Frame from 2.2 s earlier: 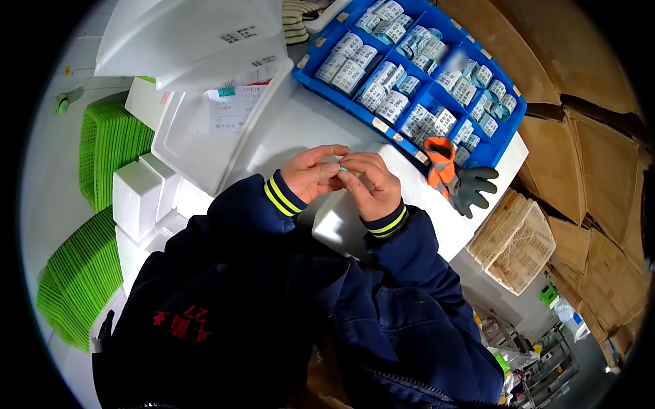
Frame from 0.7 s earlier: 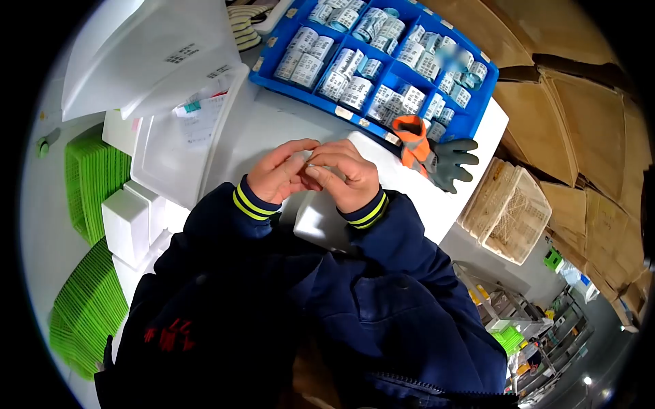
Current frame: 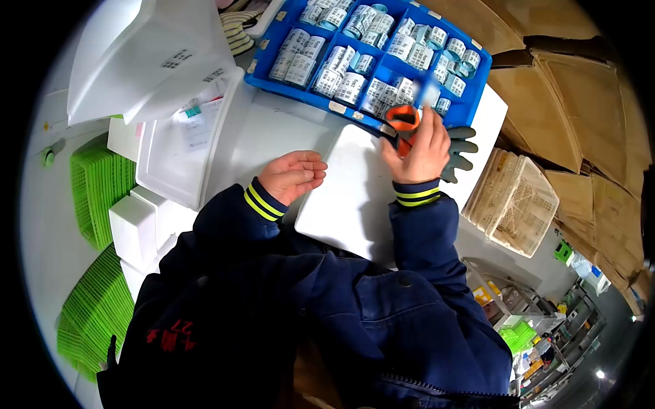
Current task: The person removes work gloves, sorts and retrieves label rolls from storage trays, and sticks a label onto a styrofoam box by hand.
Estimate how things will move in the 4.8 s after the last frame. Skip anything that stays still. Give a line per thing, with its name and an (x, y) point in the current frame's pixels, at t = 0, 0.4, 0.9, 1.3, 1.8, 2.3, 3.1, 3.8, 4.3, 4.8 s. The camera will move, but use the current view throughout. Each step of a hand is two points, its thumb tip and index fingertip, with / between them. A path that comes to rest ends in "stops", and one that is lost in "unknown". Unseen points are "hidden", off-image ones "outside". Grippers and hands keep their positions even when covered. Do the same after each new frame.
pair of grey and orange work gloves: (430, 141) (454, 144) (525, 146) (465, 151) stops
left hand: (310, 172)/(319, 157) (312, 169)/(321, 156) (312, 159)/(321, 156) (310, 158)/(319, 158) (326, 170)/(326, 183) (327, 171)/(333, 165) (326, 159)/(341, 153) (330, 159)/(336, 151) (324, 159)/(328, 147) (322, 154)/(328, 136)
right hand: (389, 140)/(428, 105) (462, 155)/(473, 138) (545, 172)/(553, 167) (464, 181)/(459, 169) (397, 174)/(399, 162) (335, 185)/(339, 164) (339, 180)/(340, 168) (347, 164)/(347, 157) (345, 166)/(343, 154) (347, 176)/(348, 147)

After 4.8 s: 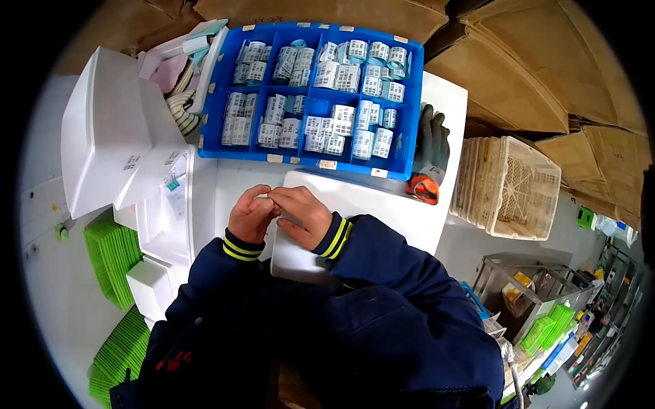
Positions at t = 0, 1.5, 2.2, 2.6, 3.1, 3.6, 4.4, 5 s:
small roll of printed labels: (398, 56) (398, 56) (398, 56) (398, 56) (400, 55) (416, 47) (400, 53) (400, 54)
left hand: (265, 206)/(269, 187) (267, 193)/(269, 179) (272, 191)/(274, 179) (305, 217)/(312, 212) stops
right hand: (285, 221)/(272, 198) (287, 218)/(279, 197) (288, 216)/(283, 202) (399, 96)/(399, 89) (409, 55)/(408, 50) (425, 51)/(428, 45) (406, 53)/(409, 56) (402, 64)/(405, 59)

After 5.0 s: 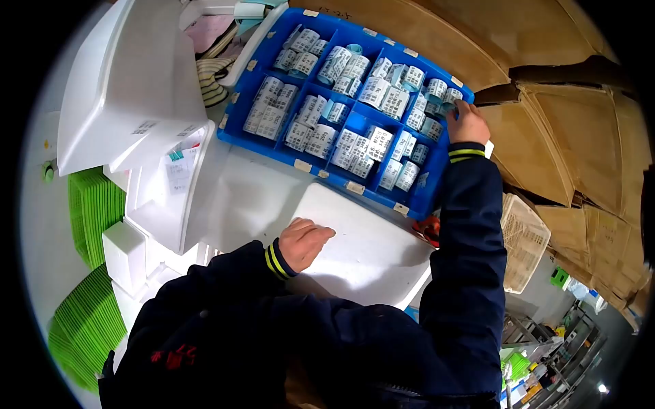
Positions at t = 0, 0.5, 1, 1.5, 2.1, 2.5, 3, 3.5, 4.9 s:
right hand: (453, 109)/(457, 105) (452, 109)/(454, 123) stops

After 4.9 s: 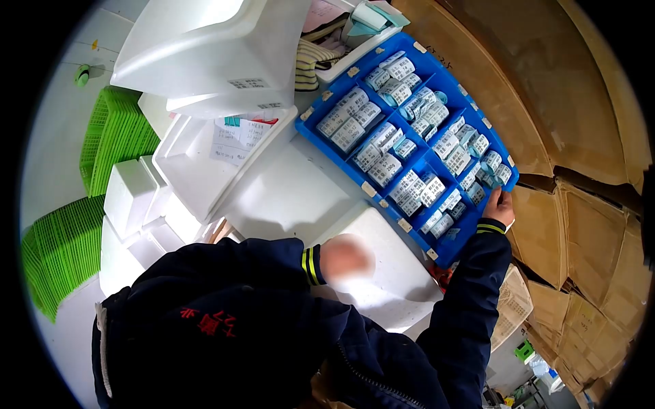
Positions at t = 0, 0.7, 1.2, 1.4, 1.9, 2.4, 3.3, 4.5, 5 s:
left hand: (366, 270)/(367, 262) (365, 271)/(363, 266) (365, 273)/(359, 266) (365, 272)/(359, 264) (365, 258)/(368, 252) (366, 262)/(368, 254) (362, 257)/(368, 254) (367, 264)/(369, 256) (364, 272)/(360, 261)

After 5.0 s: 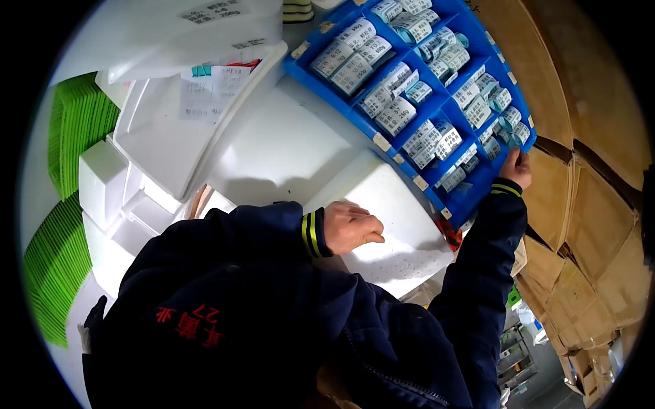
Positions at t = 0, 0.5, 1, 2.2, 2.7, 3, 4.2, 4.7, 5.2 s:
paper notes with teal binder clip: (204, 95) (204, 95) (204, 95) (204, 95) (204, 95) (204, 95) (221, 94) (214, 95) (218, 90)
left hand: (379, 242)/(375, 231) (376, 243)/(371, 233) (375, 248)/(361, 236) (381, 241)/(368, 233) (381, 245)/(372, 235) (369, 233)/(375, 227) (112, 135)/(123, 128) (110, 157)/(116, 150) (117, 153)/(120, 166)
right hand: (516, 145)/(514, 150) (516, 145)/(513, 154) (516, 146)/(512, 156) (516, 144)/(514, 150) (516, 145)/(514, 150) (515, 143)/(515, 144) (332, 116)/(334, 117) (295, 117)/(302, 120) (299, 176)/(302, 174)

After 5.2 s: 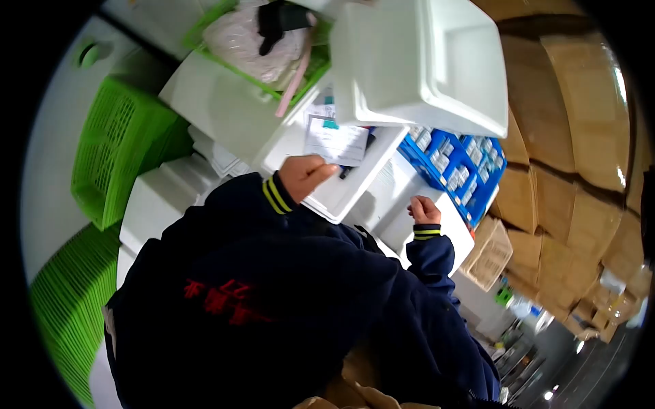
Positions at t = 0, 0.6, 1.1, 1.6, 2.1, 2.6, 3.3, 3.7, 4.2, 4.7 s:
stack of labelled white styrofoam boxes: (418, 66) (420, 80) (382, 56) (230, 29) (257, 36) (437, 63) (443, 70) stops
left hand: (332, 170)/(316, 182) (356, 66)/(347, 65) (343, 54)/(330, 51) (167, 55)/(169, 56) (208, 64)/(205, 60) (386, 87)/(367, 65) outside/(330, 6) (332, 3)/(326, 10) (326, 14)/(320, 12) outside
right hand: (413, 200)/(411, 199) (396, 221)/(393, 220) (409, 220)/(407, 218) (408, 218)/(406, 215) stops

